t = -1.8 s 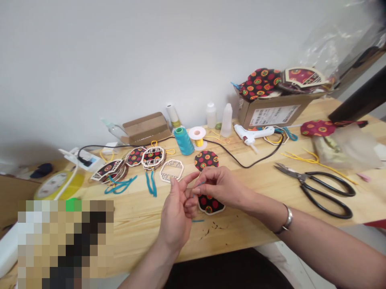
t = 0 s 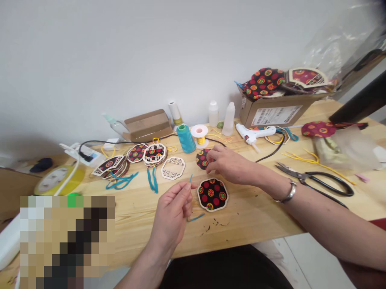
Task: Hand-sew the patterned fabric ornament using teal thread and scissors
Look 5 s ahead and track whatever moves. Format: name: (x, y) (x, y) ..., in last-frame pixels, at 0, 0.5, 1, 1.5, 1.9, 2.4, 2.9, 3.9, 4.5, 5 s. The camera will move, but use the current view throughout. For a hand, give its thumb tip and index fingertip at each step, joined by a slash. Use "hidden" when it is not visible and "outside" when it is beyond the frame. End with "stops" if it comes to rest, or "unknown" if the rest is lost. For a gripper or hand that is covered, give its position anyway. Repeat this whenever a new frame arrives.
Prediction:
bundle of teal thread strands: (190, 197) (188, 198) (189, 198) (189, 194) (187, 189) (199, 194) (186, 189) (191, 190) stops
left hand: (193, 183)/(196, 186) (191, 183)/(194, 186) (190, 179)/(190, 180) (186, 177)/(187, 179) (190, 180)/(193, 186) (200, 189)/(207, 191) unknown
right hand: (210, 170)/(209, 174) (210, 163)/(209, 169) (203, 185)/(198, 189) (202, 187)/(201, 192) (199, 174)/(200, 186) (195, 178)/(200, 187) (197, 173)/(198, 177) (194, 184)/(197, 190) (192, 185)/(202, 190) (193, 181)/(201, 188)

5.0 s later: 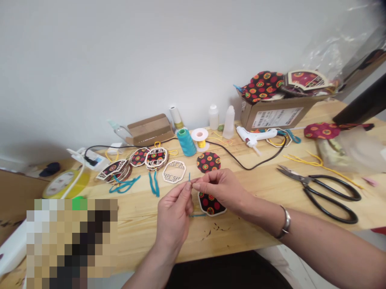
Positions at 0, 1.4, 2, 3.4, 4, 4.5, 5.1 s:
bundle of teal thread strands: (191, 194) (193, 194) (195, 194) (199, 181) (195, 181) (204, 191) (207, 222)
left hand: (193, 183)/(196, 184) (195, 186)/(197, 182) (195, 186)/(198, 186) (200, 180)/(208, 179) (190, 177)/(189, 166) (205, 192)/(217, 202) (201, 183)/(206, 189)
right hand: (193, 186)/(201, 192) (189, 191)/(209, 192) (191, 190)/(194, 181) (202, 170)/(207, 176) (211, 155)/(211, 161) (210, 182)/(208, 192) (223, 239)/(220, 255)

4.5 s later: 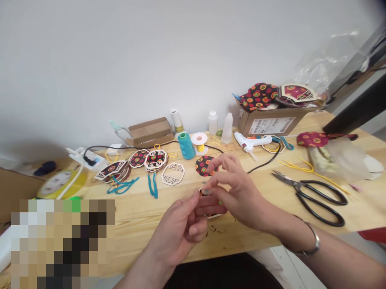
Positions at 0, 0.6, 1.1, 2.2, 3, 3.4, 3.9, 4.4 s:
teal thread cone: (186, 146) (186, 146) (186, 146) (186, 146) (186, 146) (186, 146) (184, 150) (201, 145)
bundle of teal thread strands: (204, 192) (205, 223) (205, 229) (193, 218) (178, 225) (179, 225) (180, 228) (188, 228)
left hand: (204, 193)/(215, 203) (200, 185)/(205, 191) (199, 182)/(202, 184) (195, 184)/(197, 190) (179, 184)/(184, 190) (181, 183)/(184, 189) (181, 188)/(185, 195) (187, 193)/(191, 200)
right hand: (210, 183)/(207, 192) (220, 239)/(217, 254) (216, 255)/(216, 269) (182, 164)/(178, 161) (171, 124)/(169, 126) (180, 124)/(178, 132) (176, 150)/(184, 145) (195, 137)/(207, 137)

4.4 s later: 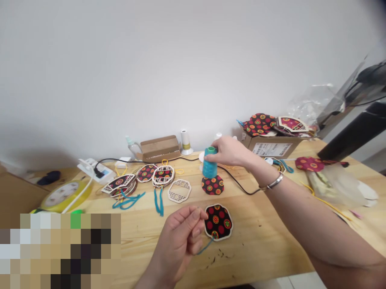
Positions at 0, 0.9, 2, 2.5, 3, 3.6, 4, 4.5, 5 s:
teal thread cone: (210, 163) (208, 165) (210, 171) (198, 173) (181, 181) (213, 168) stops
bundle of teal thread strands: (204, 246) (208, 245) (213, 244) (212, 245) (206, 250) (208, 266) (211, 263) (213, 262) (212, 255)
left hand: (202, 209)/(204, 218) (205, 211)/(207, 220) (214, 214)/(215, 224) (212, 211)/(213, 220) (205, 217)/(207, 228) (204, 217)/(203, 231) (208, 218)/(208, 229) (213, 209)/(214, 219) (210, 205)/(212, 214)
right hand: (206, 156)/(216, 157) (207, 167)/(212, 165) (205, 153)/(212, 146) (202, 160)/(205, 141) (189, 183)/(188, 181) (212, 172)/(209, 159) (211, 175)/(213, 154) (220, 142)/(213, 155) (226, 149)/(225, 166)

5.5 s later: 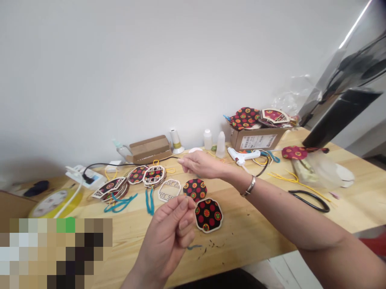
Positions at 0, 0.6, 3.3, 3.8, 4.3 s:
teal thread cone: (201, 165) (201, 165) (226, 161) (205, 162) (204, 165)
bundle of teal thread strands: (192, 246) (187, 216) hidden hidden hidden
left hand: (189, 199)/(192, 208) (185, 187)/(189, 195) unknown
right hand: (179, 161)/(187, 174) (219, 165)/(221, 169) (224, 152)/(225, 155) (202, 162)/(204, 158) (202, 166)/(204, 152)

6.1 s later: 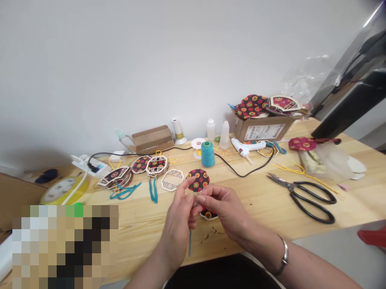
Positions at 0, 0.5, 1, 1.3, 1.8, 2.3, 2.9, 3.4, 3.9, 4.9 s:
bundle of teal thread strands: (191, 237) (199, 199) (193, 230) (199, 205) (193, 234) (197, 224) (190, 236) (188, 229) stops
black-handled scissors: (301, 192) (301, 192) (301, 192) (301, 192) (301, 192) (301, 192) (301, 192) (293, 189) (297, 191) hidden
right hand: (197, 196)/(199, 203) (200, 193)/(204, 200) (220, 176)/(212, 171) (202, 203)/(199, 203) (207, 197)/(210, 207) (208, 196)/(209, 203) (232, 180)/(230, 183) (305, 192)/(296, 193) (306, 195)/(301, 194) unknown

